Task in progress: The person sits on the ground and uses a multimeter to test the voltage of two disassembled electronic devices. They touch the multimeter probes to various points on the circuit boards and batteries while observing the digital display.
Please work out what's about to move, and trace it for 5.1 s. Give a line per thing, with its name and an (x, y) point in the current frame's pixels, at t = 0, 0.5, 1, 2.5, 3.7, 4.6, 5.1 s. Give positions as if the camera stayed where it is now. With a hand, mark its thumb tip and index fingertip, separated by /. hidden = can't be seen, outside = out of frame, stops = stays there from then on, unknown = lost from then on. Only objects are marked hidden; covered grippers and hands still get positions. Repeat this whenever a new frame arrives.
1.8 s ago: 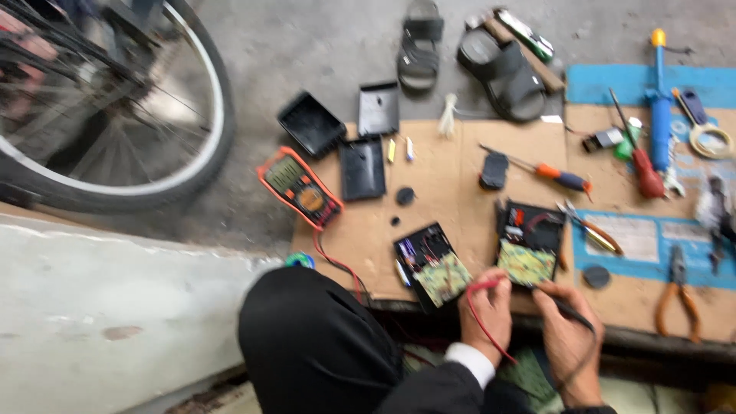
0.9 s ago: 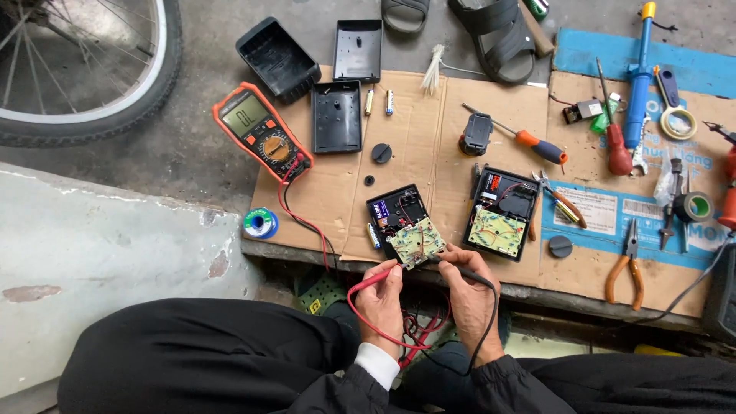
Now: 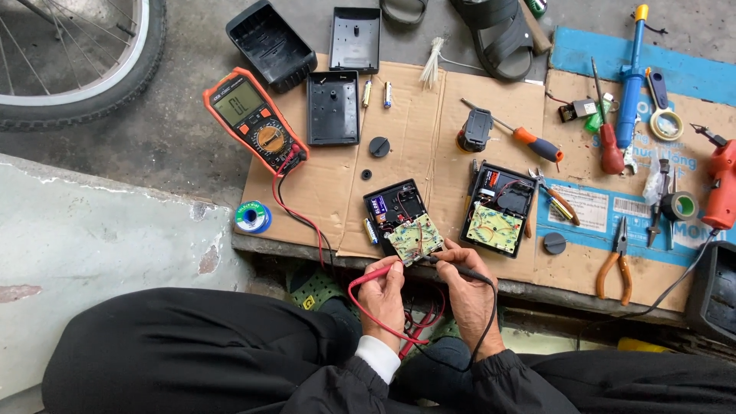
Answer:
red multimeter probe: (375, 274) (374, 273) (375, 273) (377, 273) (378, 271) (352, 257) (351, 257)
black multimeter probe: (460, 269) (459, 268) (461, 269) (467, 270) (460, 266) (443, 272) (440, 264)
green and yellow circuit board: (415, 239) (415, 239) (415, 239) (415, 239) (417, 240) (403, 230) (402, 231)
left hand: (396, 265)/(398, 261) (395, 265)/(398, 261) (395, 265)/(397, 261) (400, 266)/(403, 262) (399, 264)/(401, 260) (372, 248)/(377, 245) (372, 248)/(378, 245)
right hand: (441, 264)/(438, 260) (442, 265)/(440, 261) (444, 265)/(441, 262) (445, 265)/(442, 263) (441, 263)/(440, 262) (423, 266)/(422, 268) (423, 258)/(422, 258)

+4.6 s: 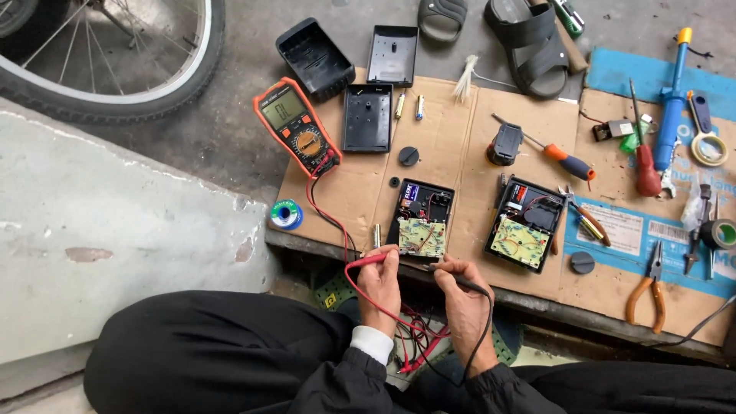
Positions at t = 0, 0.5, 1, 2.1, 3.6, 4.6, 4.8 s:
red multimeter probe: (371, 259) (370, 259) (368, 260) (366, 263) (369, 250) stops
black multimeter probe: (459, 279) (457, 272) (456, 271) (460, 265) (456, 259) stops
left hand: (391, 252)/(396, 249) (391, 252)/(397, 250) (390, 255)/(395, 252) (385, 252)/(390, 249) (388, 241)/(394, 245) stops
right hand: (440, 272)/(438, 274) (440, 265)/(439, 265) (437, 265)/(436, 264) (439, 257)/(440, 255) stops

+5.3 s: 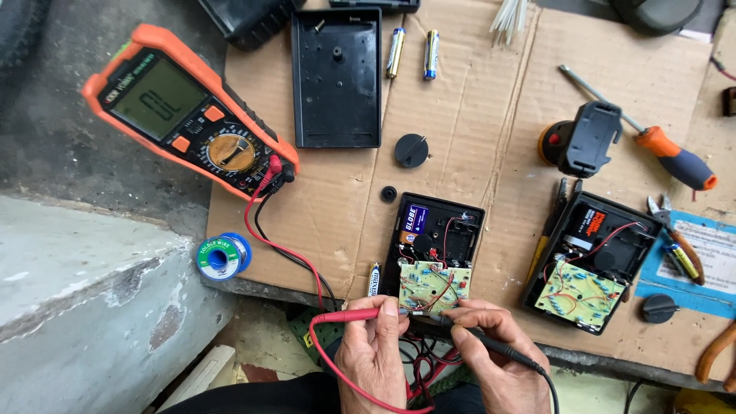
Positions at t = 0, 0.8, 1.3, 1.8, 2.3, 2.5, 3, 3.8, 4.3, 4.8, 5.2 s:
red multimeter probe: (357, 314) (348, 340) (351, 353) (359, 350) (356, 348) (351, 338) (417, 410) (357, 332) (366, 318) (361, 338) (363, 322)
black multimeter probe: (485, 338) (482, 357) (480, 364) (482, 368) (483, 359) (479, 353) (471, 343) outside (488, 359) (508, 362) outside
left hand: (387, 304)/(392, 304) (366, 332)/(375, 310) (377, 335)/(380, 328) (382, 326)/(380, 323) (380, 330)/(384, 320) (380, 324)/(382, 301) outside/(431, 364) (375, 333)/(381, 323) (402, 318)/(400, 324) (406, 333)/(396, 332) (402, 315)/(396, 313)
right hand: (458, 331)/(457, 334) (450, 347)/(447, 347) (449, 353)/(447, 357) (446, 356)/(444, 358) (448, 347)/(446, 352) (444, 340)/(443, 346) (439, 334)/(438, 336) (515, 399)/(472, 392) (463, 348)/(466, 317) (464, 337)/(470, 317) outside/(516, 386)

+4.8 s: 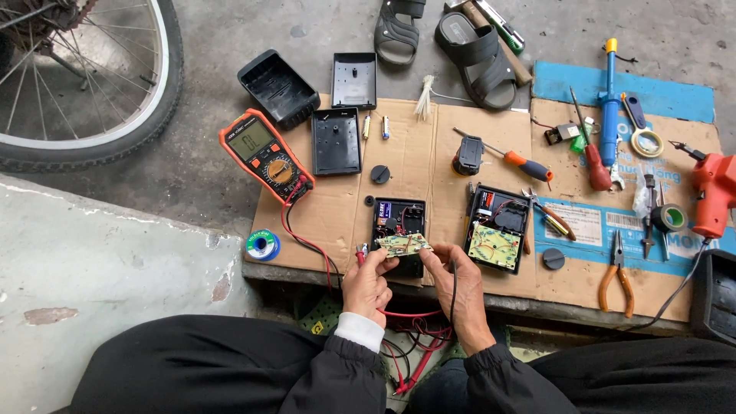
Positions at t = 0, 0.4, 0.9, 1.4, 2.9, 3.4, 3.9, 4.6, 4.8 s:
red multimeter probe: (361, 260) (362, 255) (364, 253) (363, 252) (364, 247) (362, 232) (376, 253) (396, 282) (394, 278)
black multimeter probe: (451, 267) (465, 274) (446, 255) (439, 253) (439, 252) (439, 223) (436, 226) (431, 249) (430, 249)
green and yellow circuit board: (404, 245) (404, 241) (400, 239) (398, 238) (403, 234) (398, 216) (395, 218) (391, 232) (391, 232)
left hand: (387, 249)/(382, 257) (385, 245)/(382, 249) (387, 240)/(384, 246) (386, 238)/(381, 244) (390, 231)/(385, 237) (357, 236)/(375, 235) (397, 240)/(401, 227) (391, 250)/(388, 239) (390, 251)/(388, 239)
right hand: (421, 250)/(426, 248) (473, 249)/(449, 259) (428, 254)/(428, 246) (420, 252)/(417, 248) (419, 238)/(420, 225) (414, 216)/(413, 209) (413, 216)/(411, 211) (406, 240)/(406, 237) (406, 241)/(406, 237)

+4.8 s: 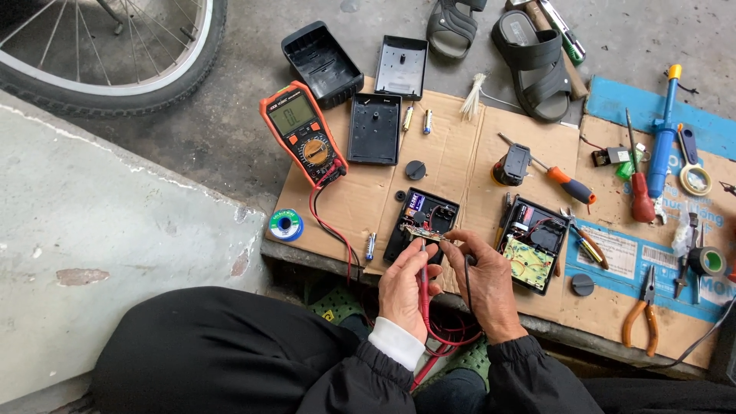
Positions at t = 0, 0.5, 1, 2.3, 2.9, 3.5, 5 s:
black multimeter probe: (467, 259) (464, 263) (454, 276) (456, 281) (449, 280) stops
left hand: (424, 254)/(420, 240) (424, 253)/(420, 242) (411, 249)/(418, 253) (407, 261)/(419, 265) stops
right hand: (443, 246)/(443, 242) (440, 250)/(440, 245) (437, 263)/(440, 250) (441, 274)/(440, 264) (433, 275)/(433, 268) (431, 276)/(430, 267) (429, 275)/(428, 262)

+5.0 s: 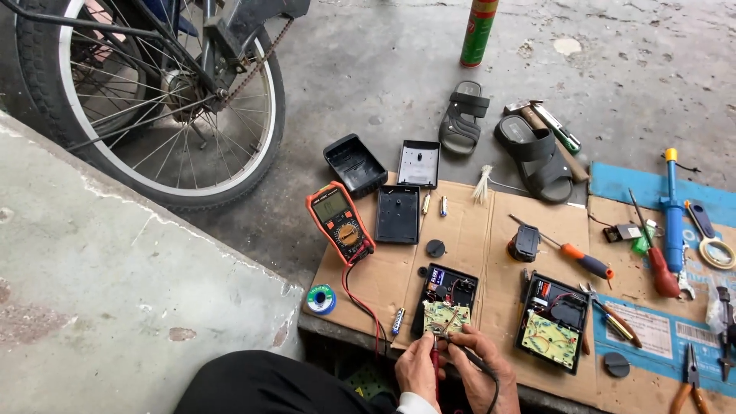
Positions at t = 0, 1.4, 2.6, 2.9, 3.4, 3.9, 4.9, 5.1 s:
black multimeter probe: (471, 356) (476, 356) (483, 348) (482, 336) (490, 317) (491, 319) (480, 333) (479, 337)
green and yellow circuit board: (446, 319) (446, 319) (444, 313) (442, 307) (451, 297) (449, 298) (440, 305) (439, 308)
left hand: (427, 333)/(442, 341) (429, 333)/(441, 339) (431, 316)/(437, 323) (431, 313)/(439, 315) (445, 308)/(448, 301) (448, 305)/(451, 300) (436, 314)/(439, 312) (435, 318)/(437, 314)
right hand: (452, 351)/(450, 339) (454, 349)/(452, 343) (460, 340)/(456, 325) (461, 328)/(457, 314) (468, 308)/(467, 295) (467, 309)/(466, 296) (460, 326)/(455, 313) (459, 330)/(454, 318)

